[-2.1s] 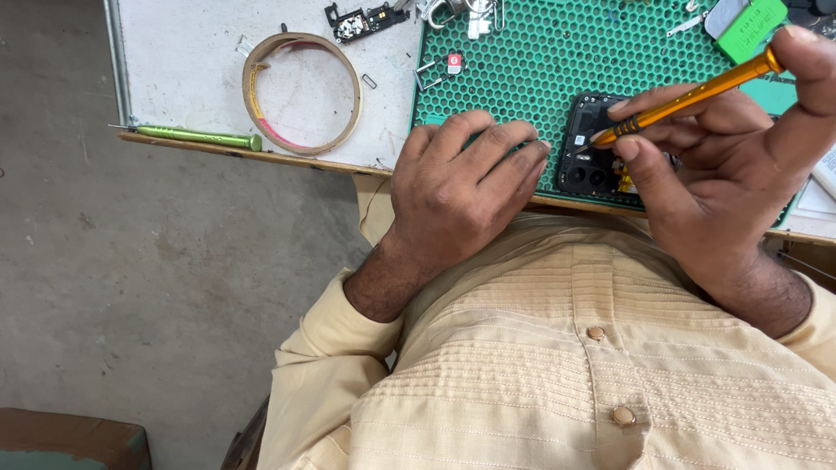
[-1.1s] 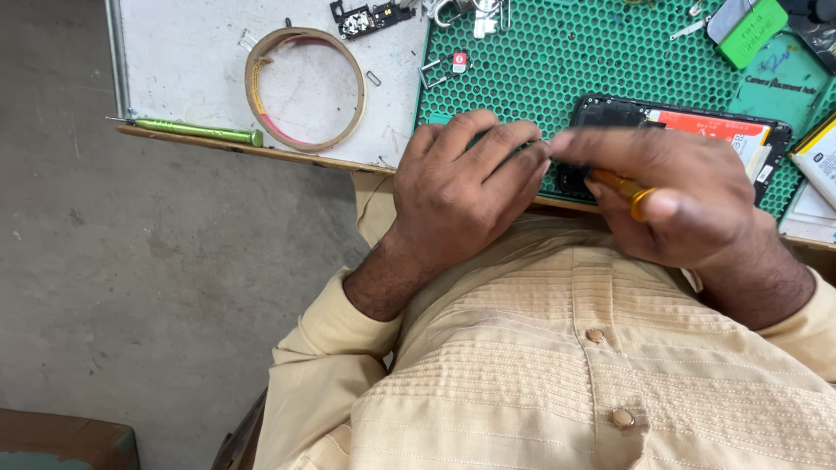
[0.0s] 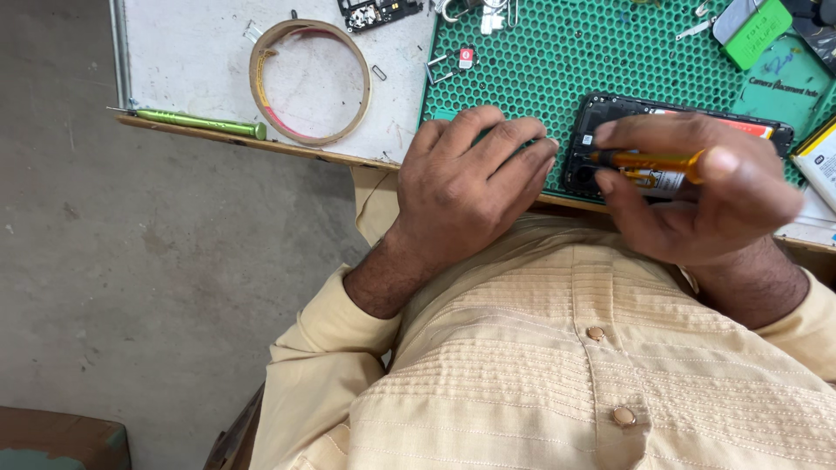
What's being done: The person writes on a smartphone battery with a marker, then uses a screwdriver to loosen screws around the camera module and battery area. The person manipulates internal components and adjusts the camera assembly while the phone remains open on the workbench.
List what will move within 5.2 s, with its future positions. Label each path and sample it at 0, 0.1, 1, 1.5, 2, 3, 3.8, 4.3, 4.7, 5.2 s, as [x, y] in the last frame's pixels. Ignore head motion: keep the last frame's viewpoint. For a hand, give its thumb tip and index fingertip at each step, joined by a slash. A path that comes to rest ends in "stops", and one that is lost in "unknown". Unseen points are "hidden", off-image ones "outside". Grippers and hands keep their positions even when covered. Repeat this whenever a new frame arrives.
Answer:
orange precision screwdriver: [648, 161] [635, 164] outside outside outside [699, 126] [696, 122] [647, 191] [661, 178] [662, 182]
open black smartphone with orange and white battery: [677, 153] [677, 153] [677, 153] [677, 153] [678, 141] [688, 142] stops
left hand: [552, 155]/[548, 141] [551, 154]/[547, 141] [561, 189]/[578, 146] [561, 188]/[549, 132] [565, 188]/[550, 128] [539, 169]/[587, 130] stops
right hand: [594, 162]/[705, 134] [593, 161]/[697, 137] outside outside [827, 34]/outside [645, 156]/[797, 72] [636, 154]/[784, 72] [589, 184]/[704, 189] [597, 176]/[719, 166] [596, 179]/[734, 168]

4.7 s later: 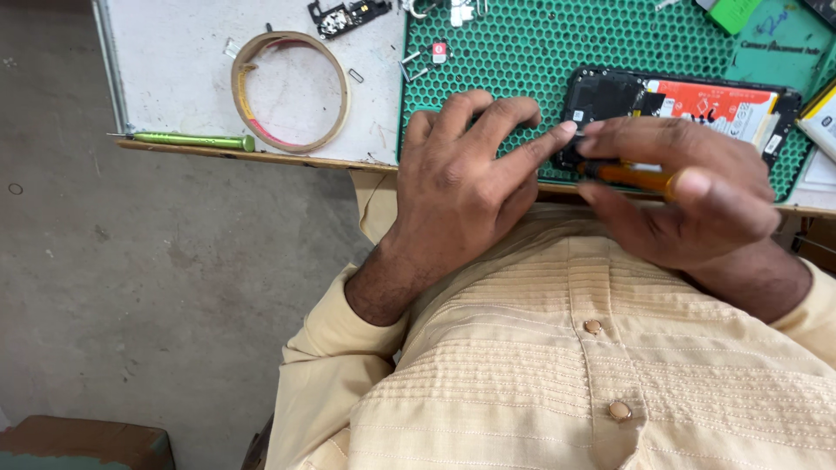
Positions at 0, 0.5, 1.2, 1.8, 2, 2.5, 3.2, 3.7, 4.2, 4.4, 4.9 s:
orange precision screwdriver: [630, 176] [630, 181] [639, 170] [630, 179] [644, 172] [722, 83] outside outside [806, 98] [745, 122] [713, 130]
left hand: [531, 166]/[566, 124] [530, 167]/[566, 127] [532, 163]/[568, 124] [532, 166]/[569, 124] [531, 167]/[568, 125] [565, 168]/[562, 99] [568, 191]/[545, 105] [568, 192]/[549, 103] [557, 172]/[573, 121] [556, 169]/[578, 128] [558, 172]/[581, 129]
right hand: [578, 175]/[667, 168] [578, 177]/[680, 169] [580, 175]/[684, 162] [581, 176]/[677, 161] [601, 178]/[668, 127] [810, 92]/outside [835, 22]/outside [834, 26]/outside [747, 118]/[777, 85] [666, 152]/[718, 105] [646, 170]/[818, 77]

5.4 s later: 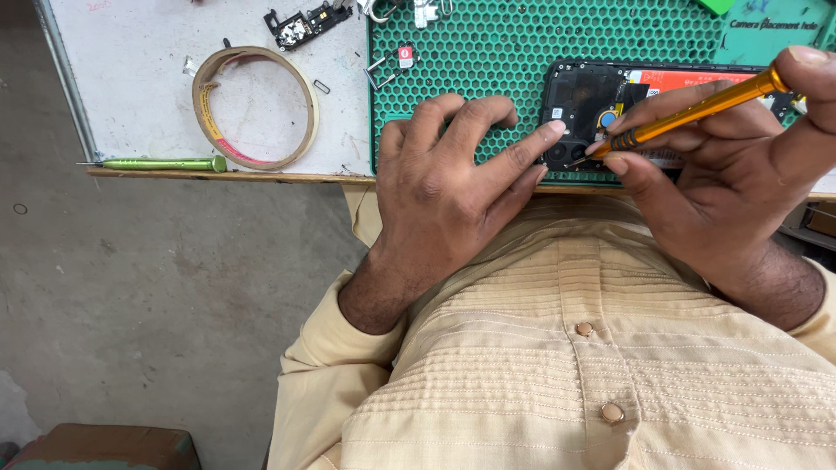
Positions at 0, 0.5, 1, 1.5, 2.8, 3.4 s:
orange precision screwdriver: [682, 116] [581, 211] [621, 145] [548, 170] [660, 171] [669, 199]
open black smartphone with orange and white battery: [667, 118] [667, 119] [677, 101] [628, 97] [690, 125] [680, 123]
right hand: [626, 154]/[785, 56] [578, 211]/[577, 182] [576, 171]/[658, 141] [555, 196]/[560, 179] [607, 184]/[701, 137] [609, 183]/[748, 205]

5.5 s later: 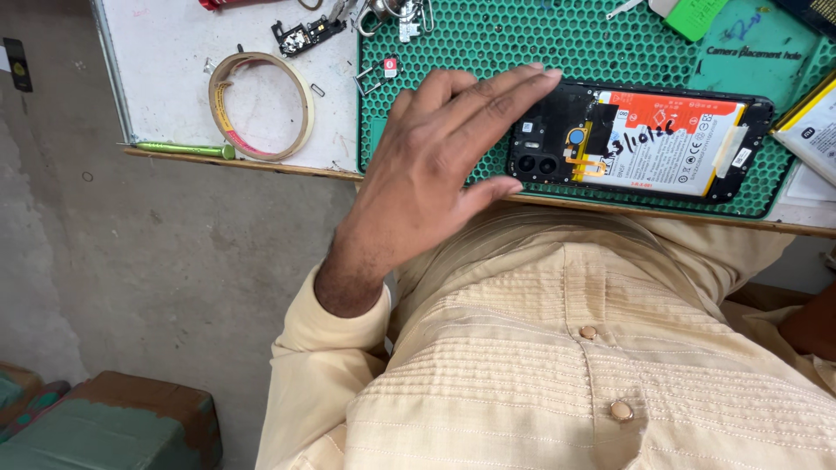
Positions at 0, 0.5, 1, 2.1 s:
open black smartphone with orange and white battery: [639, 142] [650, 131] [638, 135] [634, 124]
left hand: [515, 206]/[541, 74] [523, 169]/[524, 53] [478, 117]/[531, 74] [542, 187]/[560, 49]

